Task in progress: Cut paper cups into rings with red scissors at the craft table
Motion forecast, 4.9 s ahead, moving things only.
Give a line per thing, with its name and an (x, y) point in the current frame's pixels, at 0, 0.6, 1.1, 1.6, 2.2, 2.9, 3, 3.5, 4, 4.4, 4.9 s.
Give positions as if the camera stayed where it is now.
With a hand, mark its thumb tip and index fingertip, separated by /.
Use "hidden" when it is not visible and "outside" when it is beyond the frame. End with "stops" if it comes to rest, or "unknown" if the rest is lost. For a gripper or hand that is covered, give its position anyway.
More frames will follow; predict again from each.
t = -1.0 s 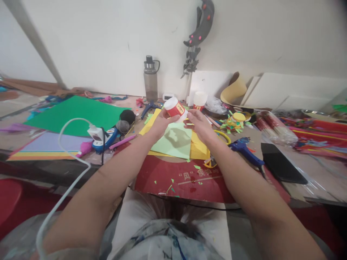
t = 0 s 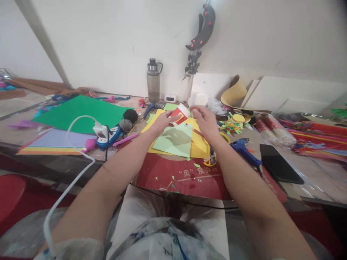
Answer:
red and white paper cup: (180, 114) (168, 109) (164, 106) (167, 108) (174, 101) (171, 103) (169, 102) (169, 104) (162, 106) (164, 105) (166, 107)
red scissors: (223, 137) (223, 137) (210, 130) (205, 126) (197, 121) (192, 127) (192, 127) (189, 128) (190, 126) (196, 124) (194, 122)
left hand: (182, 115)/(181, 114) (168, 105)/(169, 109) (166, 103)/(164, 107) (163, 102)/(170, 110) (174, 95)/(175, 100) (170, 101)/(169, 101) (173, 104)/(169, 101) (175, 109)/(168, 102) (171, 110)/(164, 104) (174, 109)/(164, 102) (176, 114)/(169, 105)
right hand: (195, 109)/(190, 110) (210, 128)/(214, 127) (212, 132)/(217, 125) unknown

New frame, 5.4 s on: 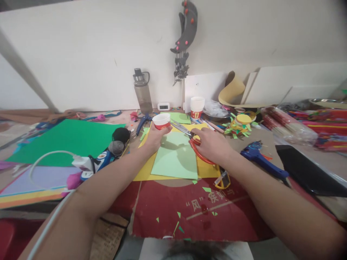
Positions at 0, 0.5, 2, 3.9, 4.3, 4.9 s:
right hand: (195, 140)/(192, 134) (197, 146)/(193, 138) (201, 147)/(194, 138) (201, 146)/(195, 138) (203, 146)/(196, 139) (205, 146)/(198, 139)

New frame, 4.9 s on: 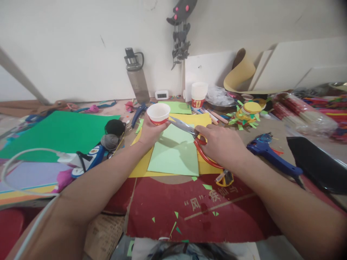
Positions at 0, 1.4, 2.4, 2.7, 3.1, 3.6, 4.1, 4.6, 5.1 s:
red and white paper cup: (158, 114) (162, 113) (167, 113) (166, 113) (165, 113) (164, 115) (165, 116) (163, 115) (162, 114)
left hand: (171, 122)/(161, 111) (173, 121)/(156, 110) (169, 120)/(167, 110) (172, 123)/(167, 111) (173, 124)/(166, 111) (172, 126)/(165, 112) (172, 128)/(165, 112) (170, 130)/(163, 110) (167, 129)/(161, 109)
right hand: (206, 139)/(198, 132) (204, 138)/(199, 134) (202, 140)/(194, 134) (199, 140)/(192, 135) (200, 140)/(193, 135) (197, 140)/(191, 132) (199, 143)/(194, 136) (197, 143)/(191, 136) (194, 141)/(188, 132)

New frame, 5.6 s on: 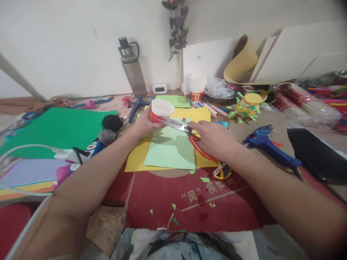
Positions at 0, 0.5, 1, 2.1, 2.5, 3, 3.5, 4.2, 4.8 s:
left hand: (167, 125)/(162, 106) (165, 127)/(162, 105) (168, 126)/(162, 106) (167, 126)/(163, 107) (169, 128)/(164, 106) (166, 130)/(164, 111) (165, 130)/(166, 115) (165, 133)/(166, 115) (168, 128)/(165, 113)
right hand: (192, 136)/(188, 127) (191, 137)/(187, 133) stops

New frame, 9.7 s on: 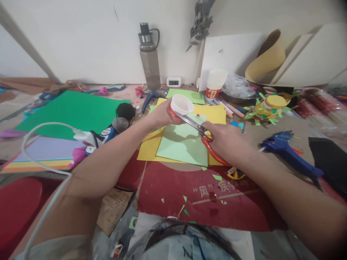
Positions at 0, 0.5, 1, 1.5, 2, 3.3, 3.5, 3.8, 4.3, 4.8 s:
red and white paper cup: (181, 106) (179, 101) (184, 100) stops
red scissors: (203, 133) (205, 125) (208, 125) (211, 125) stops
left hand: (186, 123)/(185, 107) (186, 120)/(183, 98) (174, 90)/(183, 103) (184, 91)/(183, 96) (184, 89)/(186, 95) (187, 92)/(188, 100) (186, 92)/(187, 99) (186, 92)/(187, 98) (187, 93)/(187, 97) (189, 94)/(188, 97)
right hand: (208, 135)/(203, 130) (211, 130)/(205, 122) (210, 129)/(205, 123) (200, 128)/(207, 132) (198, 127)/(210, 132) (200, 127)/(211, 134) stops

